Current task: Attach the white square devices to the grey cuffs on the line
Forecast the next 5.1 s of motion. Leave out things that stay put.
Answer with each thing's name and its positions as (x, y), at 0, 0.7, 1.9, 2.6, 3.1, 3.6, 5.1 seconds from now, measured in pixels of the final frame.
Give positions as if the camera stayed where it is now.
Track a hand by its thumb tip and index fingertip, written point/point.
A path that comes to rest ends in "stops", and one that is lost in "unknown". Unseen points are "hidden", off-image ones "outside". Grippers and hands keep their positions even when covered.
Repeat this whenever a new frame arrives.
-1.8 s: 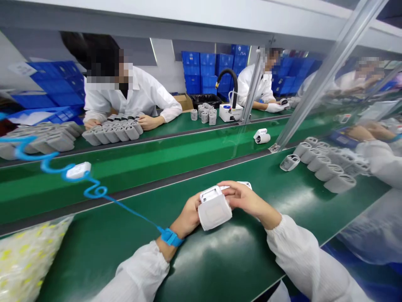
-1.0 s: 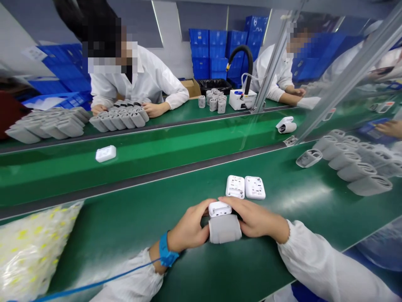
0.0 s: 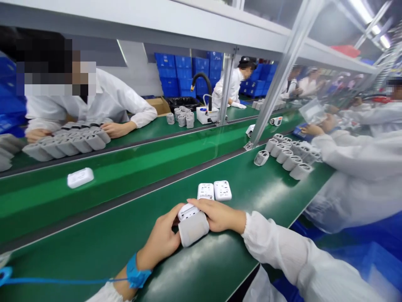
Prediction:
white square device: (188, 211) (193, 193) (162, 140) stops
grey cuff: (194, 229) (194, 213) (161, 145) stops
white square device: (80, 178) (80, 178) (118, 162) (142, 155) (158, 191) (169, 192) (183, 190)
grey cuff: (261, 158) (261, 158) (239, 163) (226, 175) (198, 198) (201, 198) (193, 209)
left hand: (188, 224)/(192, 208) (187, 204)/(185, 191) (135, 162)/(122, 164) (157, 158)/(154, 153) (179, 192)/(177, 186) (187, 204)/(184, 184) (192, 205)/(195, 189)
right hand: (199, 221)/(186, 201) (223, 197)/(217, 188) (240, 167)/(238, 157) (230, 176)/(222, 167) (201, 205)/(201, 185) (200, 203)/(201, 185) (206, 194)/(205, 187)

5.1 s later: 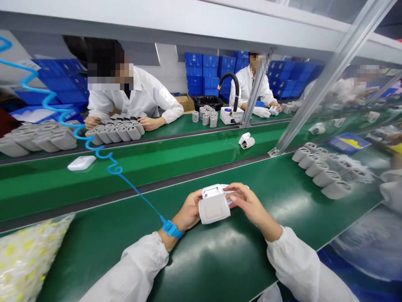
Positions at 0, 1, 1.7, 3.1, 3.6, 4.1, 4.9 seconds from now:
white square device: (212, 191) (217, 213) (201, 222) (188, 148) (182, 147) stops
grey cuff: (214, 209) (223, 234) (207, 240) (192, 156) (186, 154) stops
white square device: (82, 163) (82, 163) (82, 163) (82, 163) (128, 143) (90, 147) (130, 195)
grey cuff: (337, 190) (337, 190) (337, 190) (337, 185) (312, 182) (278, 177) (209, 197)
left hand: (217, 206)/(219, 191) (219, 226)/(215, 209) (202, 229)/(206, 219) (180, 160)/(182, 152) (156, 148)/(146, 148) (159, 149)/(155, 148) (189, 185)/(193, 181)
right hand: (230, 197)/(228, 190) (224, 218)/(215, 197) (221, 224)/(209, 207) (327, 185)/(342, 183) unknown

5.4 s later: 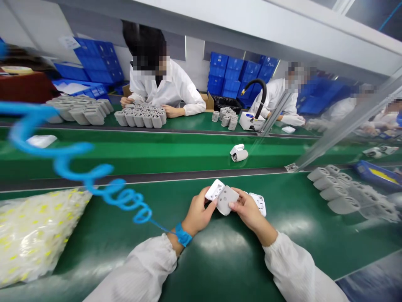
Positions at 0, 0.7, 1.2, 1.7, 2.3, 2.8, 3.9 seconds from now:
white square device: (215, 190) (223, 193) (225, 195) (225, 196) (235, 191) (242, 194) (238, 200)
grey cuff: (227, 200) (231, 200) (232, 202) (233, 205) (232, 205) (236, 209) (236, 217)
left hand: (217, 199)/(218, 188) (218, 207)/(221, 188) (220, 212)/(226, 191) (220, 212)/(226, 196) (226, 208)/(229, 193) (227, 211)/(228, 197) (222, 216)/(223, 202)
right hand: (228, 204)/(228, 189) (228, 200)/(228, 191) (228, 200)/(229, 195) (228, 200)/(230, 196) (240, 197)/(236, 193) (237, 210)/(231, 192) (231, 212)/(227, 190)

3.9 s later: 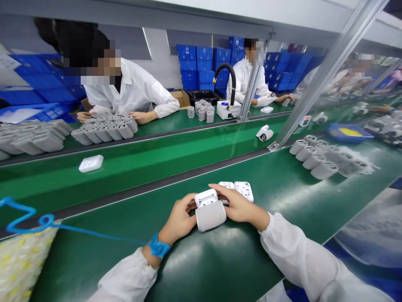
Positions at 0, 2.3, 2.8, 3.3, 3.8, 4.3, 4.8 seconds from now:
white square device: (206, 198) (242, 131) stops
grey cuff: (210, 216) (242, 138) stops
white square device: (91, 164) (135, 150) (164, 175) (180, 190) (184, 191) (192, 194) (193, 196)
grey cuff: (325, 170) hidden (198, 203) (200, 198) (202, 198) (207, 199) (207, 204)
left hand: (207, 214)/(206, 200) (146, 154)/(135, 153) (164, 174)/(164, 174) (191, 195)/(189, 182) (195, 203)/(195, 183) (201, 210)/(203, 184) (202, 208)/(203, 188)

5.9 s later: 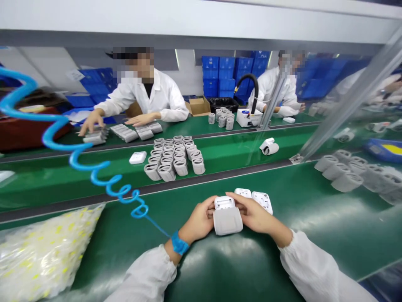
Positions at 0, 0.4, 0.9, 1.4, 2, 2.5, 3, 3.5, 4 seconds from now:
white square device: (224, 203) (222, 209) (222, 204) (222, 202) (170, 154) (150, 156) (158, 156) stops
grey cuff: (227, 221) (227, 229) (228, 221) (227, 219) (180, 162) (157, 162) (165, 162) stops
white square device: (138, 158) (138, 158) (138, 158) (138, 158) (138, 158) (138, 158) (173, 146) (193, 150) (217, 179)
row of grey cuffs: (155, 160) (155, 160) (155, 160) (155, 160) (155, 160) (178, 153) (192, 145) (310, 183) (332, 182)
left hand: (226, 220)/(224, 203) (220, 227)/(218, 213) (218, 222)/(221, 208) (218, 223)/(217, 211) (165, 167)/(160, 160) (136, 159)/(136, 152) (190, 151)/(182, 149) (199, 157)/(190, 151) (206, 173)/(196, 165)
right hand: (232, 214)/(223, 195) (230, 223)/(220, 200) (230, 218)/(219, 199) (227, 218)/(219, 197) (209, 156)/(209, 150) (191, 165)/(194, 153) (223, 168)/(217, 153) (332, 216)/(319, 196) (338, 203)/(354, 201)

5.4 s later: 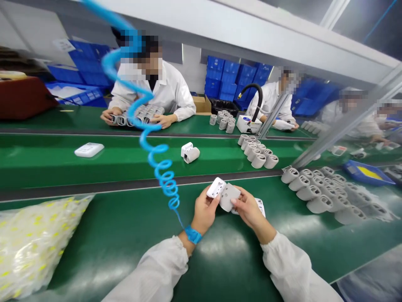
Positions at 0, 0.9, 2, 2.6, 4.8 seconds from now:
white square device: (216, 188) (226, 193) (233, 196) (235, 201) (147, 153)
grey cuff: (229, 197) (234, 200) (228, 210) (232, 218) (150, 160)
left hand: (222, 195)/(217, 184) (223, 206)/(225, 188) (232, 211)/(229, 198) (233, 217)/(228, 198) (145, 160)/(142, 153)
right hand: (231, 200)/(230, 187) (232, 198)/(230, 192) (240, 208)/(233, 192) (237, 214)/(229, 194) (322, 206)/(331, 207)

